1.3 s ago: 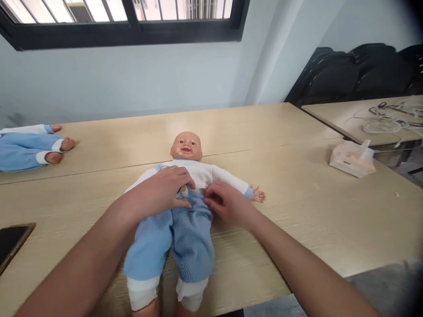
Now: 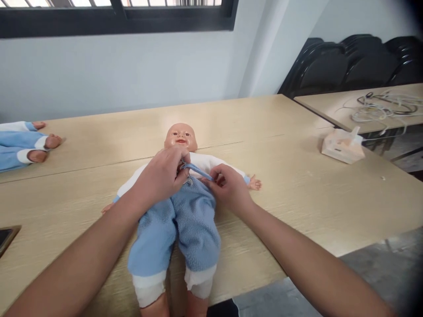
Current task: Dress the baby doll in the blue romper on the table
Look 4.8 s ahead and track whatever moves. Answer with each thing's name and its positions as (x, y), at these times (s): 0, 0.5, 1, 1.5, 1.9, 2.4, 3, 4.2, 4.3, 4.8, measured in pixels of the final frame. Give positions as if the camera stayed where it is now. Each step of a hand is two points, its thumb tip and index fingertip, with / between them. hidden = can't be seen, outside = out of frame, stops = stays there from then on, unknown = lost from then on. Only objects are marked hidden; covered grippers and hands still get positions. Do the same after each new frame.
baby doll: (178, 194) (182, 193) (182, 193) (182, 197) (180, 197) (179, 198) (180, 198) (182, 198) (182, 198) (183, 202)
blue romper: (177, 213) (181, 213) (182, 214) (180, 218) (179, 218) (179, 219) (180, 219) (181, 220) stops
left hand: (184, 168)/(187, 164) (186, 170)/(190, 169) (184, 165)/(187, 164) (188, 171)/(189, 171) (187, 168)/(189, 169) (191, 173)/(189, 167) (190, 162)/(192, 158) (188, 176)/(199, 176) (189, 176)/(198, 176) (198, 183)/(191, 182)
right hand: (203, 179)/(213, 180) (208, 183)/(216, 179) (249, 178)/(248, 173) (203, 176)/(192, 166) (207, 176)/(205, 177) (210, 182)/(207, 181) (212, 171)/(210, 177) (206, 174)/(201, 180) (205, 175)/(202, 182) (208, 171)/(206, 178)

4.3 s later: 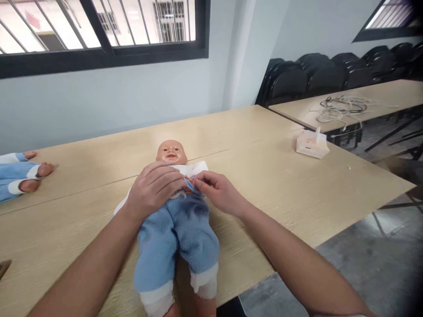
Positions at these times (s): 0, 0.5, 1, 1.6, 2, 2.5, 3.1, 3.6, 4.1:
baby doll: (174, 204) (175, 208) (174, 206) (174, 207) (174, 206) (174, 211) (172, 213) stops
blue romper: (176, 224) (177, 226) (177, 226) (177, 228) (180, 235) (172, 244) (164, 233) (161, 256) (162, 238)
left hand: (179, 185)/(187, 184) (188, 189)/(182, 189) (192, 196)/(183, 188) (193, 189)/(186, 183) (206, 205)/(196, 193) unknown
right hand: (193, 181)/(192, 189) (194, 178)/(194, 184) (198, 176)/(199, 180) (202, 179)/(202, 182) (200, 172)/(203, 178) (205, 171)/(208, 177) (199, 174)/(196, 174) (199, 184)/(195, 182) (198, 178)/(198, 174)

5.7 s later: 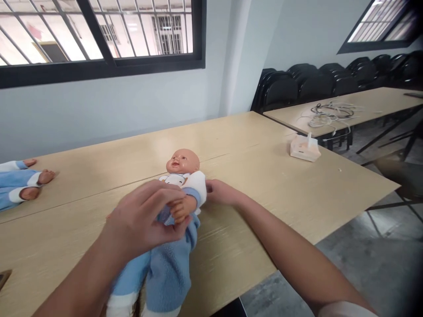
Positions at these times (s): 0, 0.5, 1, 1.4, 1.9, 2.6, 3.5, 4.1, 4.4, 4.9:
baby doll: (169, 217) (170, 218) (174, 217) (176, 213) (174, 214) (180, 212) (174, 205) (161, 210) (162, 213) (157, 219)
blue romper: (164, 248) (161, 245) (164, 223) (172, 228) (171, 228) (181, 219) (176, 208) (167, 214) (167, 217) (164, 221)
left hand: (180, 210)/(185, 200) (168, 205)/(171, 191) (220, 262)/(223, 261) (169, 199)/(176, 191) (155, 188)/(155, 181) (155, 184)/(158, 183) (138, 183)/(142, 182) (138, 296)/(138, 292) (141, 289)/(143, 291) (139, 305)/(136, 315)
right hand: (199, 196)/(195, 193) (196, 187)/(201, 197) (202, 196)/(194, 185) (203, 187)/(195, 182) (199, 196)/(191, 186) (127, 238)/(130, 227) (116, 217)/(121, 216) outside outside outside

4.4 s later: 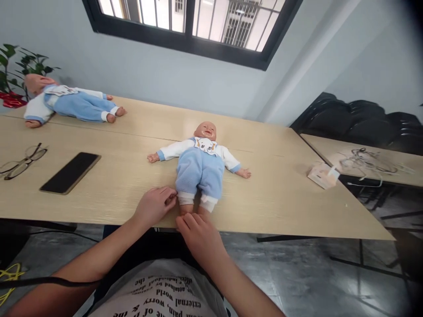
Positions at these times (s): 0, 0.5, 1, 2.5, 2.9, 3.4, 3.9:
left hand: (175, 198)/(174, 200) (173, 203)/(170, 207) (170, 216)/(170, 220) (195, 231)/(198, 227) (196, 229)/(199, 224) (180, 211)/(183, 193) (158, 185)/(163, 185)
right hand: (183, 223)/(181, 225) (174, 225)/(174, 220) (173, 224)/(174, 221) (214, 209)/(216, 213) (210, 225)/(209, 231) (192, 222)/(191, 202) (177, 209)/(176, 187)

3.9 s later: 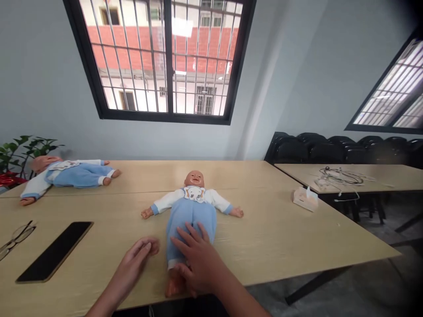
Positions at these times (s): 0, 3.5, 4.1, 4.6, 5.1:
baby doll: (193, 210) (252, 170) stops
blue romper: (192, 217) (248, 172) stops
left hand: (151, 243)/(156, 242) (170, 209)/(168, 213) (169, 209)/(168, 214) (175, 217)/(178, 231) (169, 210)/(175, 218)
right hand: (173, 269)/(170, 241) (219, 204)/(219, 210) (220, 202)/(219, 210) (203, 207)/(197, 212) unknown

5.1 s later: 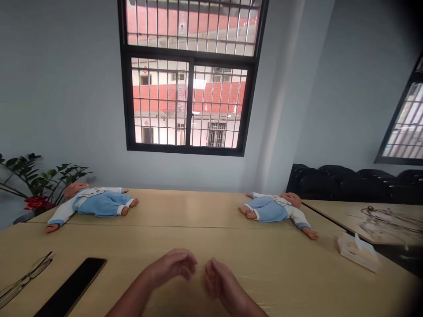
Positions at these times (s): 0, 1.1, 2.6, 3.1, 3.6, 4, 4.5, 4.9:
baby doll: (274, 207) (269, 206) (236, 241) (231, 248) (225, 255) (227, 257) (223, 261) (222, 269)
blue romper: (270, 209) (265, 207) (237, 249) (231, 257) (226, 265) (230, 271) (227, 277) (229, 288)
left hand: (190, 253)/(196, 265) (190, 263)/(188, 270) (214, 297)/(224, 282) unknown

